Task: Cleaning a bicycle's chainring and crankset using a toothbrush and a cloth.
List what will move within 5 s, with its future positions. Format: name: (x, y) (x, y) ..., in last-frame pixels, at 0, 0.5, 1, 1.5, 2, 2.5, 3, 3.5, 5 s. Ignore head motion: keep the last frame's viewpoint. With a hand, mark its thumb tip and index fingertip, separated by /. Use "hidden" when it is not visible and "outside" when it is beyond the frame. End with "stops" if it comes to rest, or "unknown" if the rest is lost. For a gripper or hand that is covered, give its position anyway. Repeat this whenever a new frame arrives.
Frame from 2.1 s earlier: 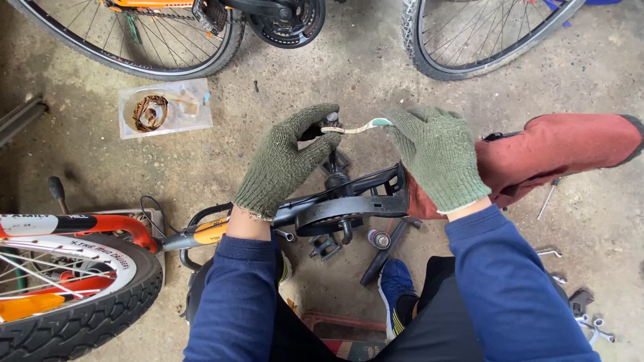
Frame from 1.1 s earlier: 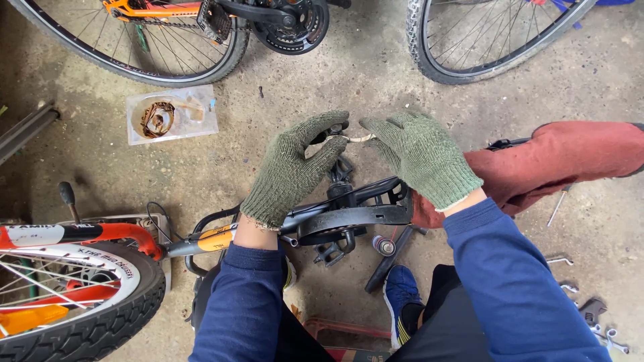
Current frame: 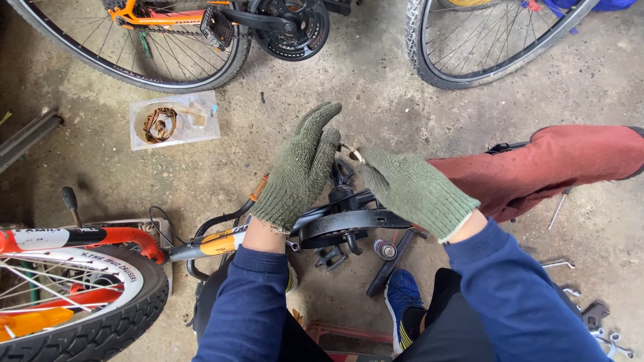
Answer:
left hand: (333, 129)/(341, 100) (331, 130)/(332, 88) (329, 131)/(331, 87) (327, 140)/(326, 99) (325, 140)/(328, 99) (330, 131)/(338, 92) (335, 133)/(338, 92) (340, 134)/(342, 89) (347, 132)/(345, 86)
right hand: (371, 171)/(365, 157) (372, 183)/(359, 169) (369, 176)/(358, 160) (374, 180)/(360, 172) (393, 171)/(376, 153) (362, 171)/(360, 167) (364, 157)/(361, 149) (363, 164)/(359, 159) (360, 168)/(358, 165)

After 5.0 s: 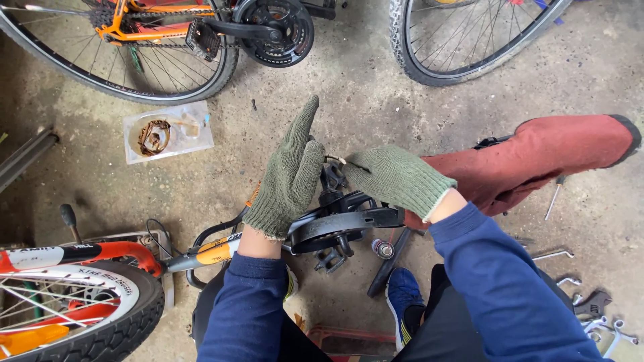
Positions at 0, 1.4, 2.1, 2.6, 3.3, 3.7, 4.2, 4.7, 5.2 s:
white and teal toothbrush: (342, 161) (343, 140) (347, 141) (348, 151) (348, 144) (351, 137) (349, 154) (350, 157) (354, 137)
left hand: (325, 136)/(322, 91) (319, 135)/(285, 92) (321, 135)/(286, 93) stops
right hand: (346, 170)/(345, 168) (354, 154)/(348, 138) (359, 154)/(350, 137) (352, 158)/(347, 147) (358, 158)/(349, 142) (367, 153)/(359, 139) (354, 160)/(347, 150) (356, 166)/(346, 150) (365, 150)/(356, 135)

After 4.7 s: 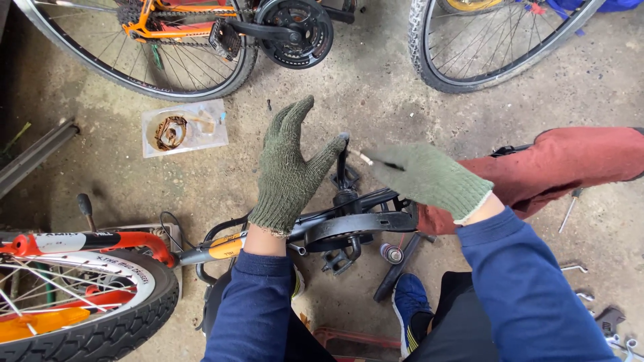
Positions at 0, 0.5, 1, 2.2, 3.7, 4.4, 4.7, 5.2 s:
white and teal toothbrush: (366, 160) (372, 140) (389, 117) (363, 172) (366, 164) (364, 167) (365, 168) (391, 147)
left hand: (346, 137)/(312, 96) (343, 140)/(312, 97) (335, 139)/(309, 96) (342, 141)/(330, 107) (346, 144)/(329, 107) (345, 140)/(325, 104) (346, 142)/(325, 105) (335, 140)/(316, 106)
right hand: (373, 169)/(363, 152) (383, 153)/(373, 138) (401, 134)/(392, 119) (368, 180)/(364, 174) (371, 164)/(368, 169) (379, 170)/(370, 156) (369, 179)/(366, 170) (402, 166)/(395, 147)

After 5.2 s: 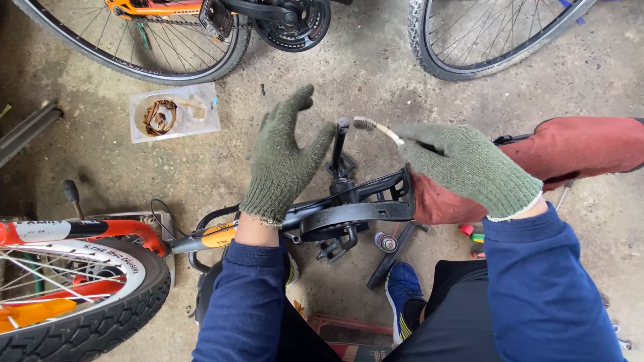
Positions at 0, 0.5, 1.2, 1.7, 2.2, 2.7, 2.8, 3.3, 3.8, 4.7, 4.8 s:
white and teal toothbrush: (391, 135) (389, 126) (380, 134) (392, 130) (379, 139) (381, 140) (387, 129) (383, 130) (387, 123) (377, 139) (380, 128)
left hand: (334, 126)/(314, 90) (348, 141)/(351, 131) (351, 141)/(352, 135) (349, 138)/(346, 133) (348, 151)/(343, 142) (345, 150)/(344, 142) (347, 152)/(346, 144) (343, 153)/(345, 145) (343, 155)/(350, 140) (316, 136)/(327, 114) (313, 128)/(329, 100)
right hand: (403, 154)/(395, 135) (403, 148)/(404, 130) (398, 149)/(405, 131) (395, 151)/(401, 134) (400, 151)/(403, 136) (414, 119)/(415, 106) (421, 115)/(424, 100) (427, 103)/(429, 83) (407, 127)/(402, 110) (409, 120)/(409, 110) (406, 120)/(409, 110)

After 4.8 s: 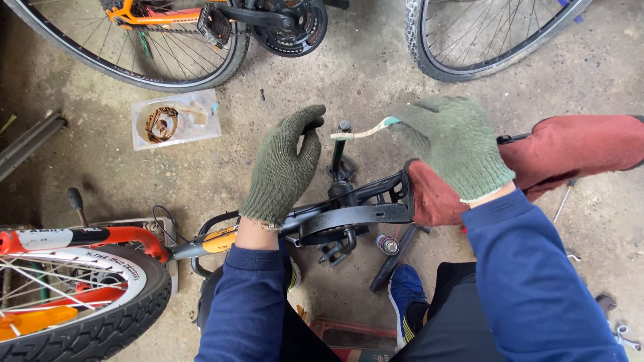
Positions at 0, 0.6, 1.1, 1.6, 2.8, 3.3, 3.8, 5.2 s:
white and teal toothbrush: (375, 129) (378, 125) (375, 133) (367, 136) (376, 128) (409, 85) (388, 98) (364, 146)
left hand: (309, 131)/(324, 103) (311, 118)/(320, 99) (301, 117)/(312, 92) (295, 115)/(302, 91) (299, 113)/(305, 92) (297, 111)/(301, 91) (300, 114)/(305, 96) (331, 126)/(330, 114)
right hand: (402, 121)/(404, 110) (397, 124)/(403, 113) (401, 137)/(391, 126) (394, 155)/(394, 138) (377, 138)/(373, 131) (412, 91)/(415, 87) (399, 109)/(406, 91) (383, 153)/(389, 146)

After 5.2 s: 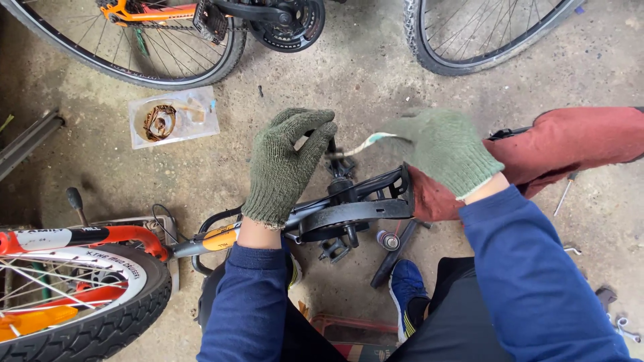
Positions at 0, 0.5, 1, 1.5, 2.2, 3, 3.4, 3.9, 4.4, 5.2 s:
white and teal toothbrush: (367, 143) (364, 142) (364, 161) (362, 151) (363, 158) (363, 151) (364, 144) (367, 136) (368, 133) (367, 151)
left hand: (334, 123)/(333, 110) (340, 126)/(334, 112) (321, 119)/(336, 111) (338, 131)/(334, 112) (341, 129)/(344, 109) (338, 125)/(334, 101) (307, 110)/(329, 108) (307, 109)/(327, 105) (326, 108)/(336, 109) (339, 157)/(339, 144)
right hand: (386, 150)/(392, 143) (378, 166)/(382, 158) (380, 146)/(381, 136) (385, 159)/(391, 148) (370, 145)/(372, 132) (386, 155)/(388, 140) (386, 147)/(389, 136) (388, 136)/(390, 131) (391, 140)/(399, 139) (384, 142)/(382, 131)

